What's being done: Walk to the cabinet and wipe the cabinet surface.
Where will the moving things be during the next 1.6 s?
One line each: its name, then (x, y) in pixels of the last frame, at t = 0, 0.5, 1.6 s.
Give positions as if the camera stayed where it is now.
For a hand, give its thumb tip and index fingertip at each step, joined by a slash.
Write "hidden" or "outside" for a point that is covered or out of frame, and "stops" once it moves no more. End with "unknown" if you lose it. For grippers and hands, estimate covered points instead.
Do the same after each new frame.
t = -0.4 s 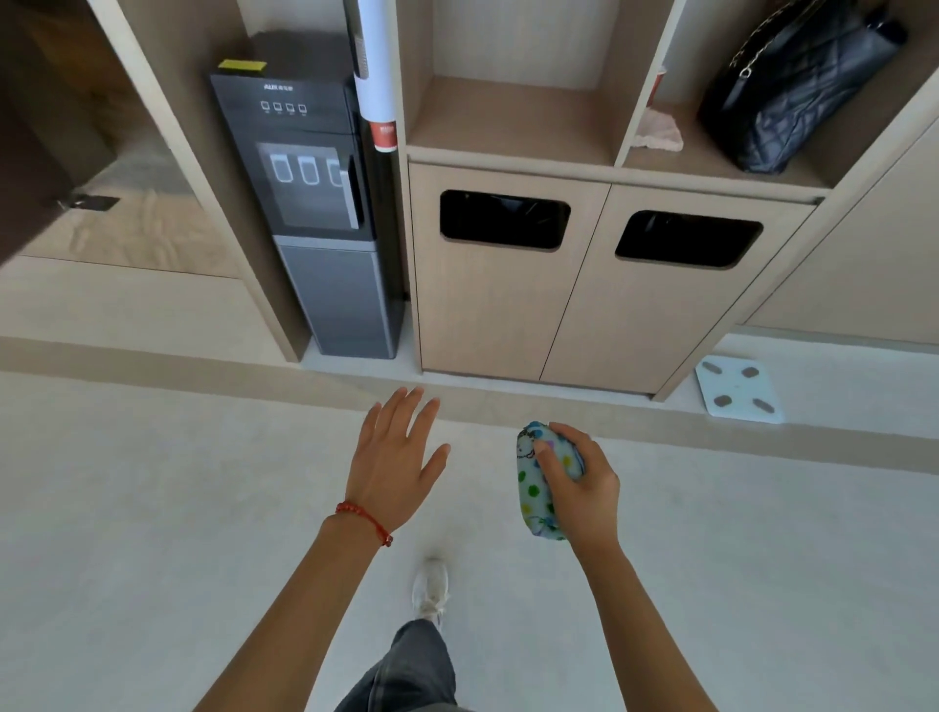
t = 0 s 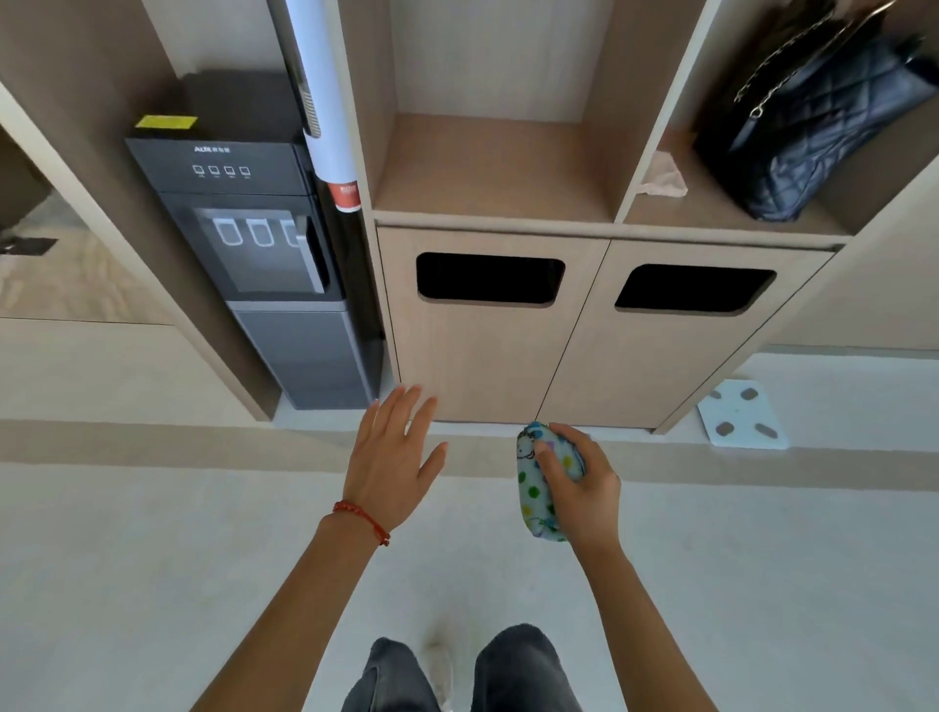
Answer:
light blue polka-dot cloth: (543, 480) (567, 301) (534, 190)
left hand: (447, 428)/(428, 412) (493, 274)/(479, 261) (485, 180)/(475, 179)
right hand: (543, 444)/(550, 426) (565, 276)/(571, 265) (530, 167)/(538, 167)

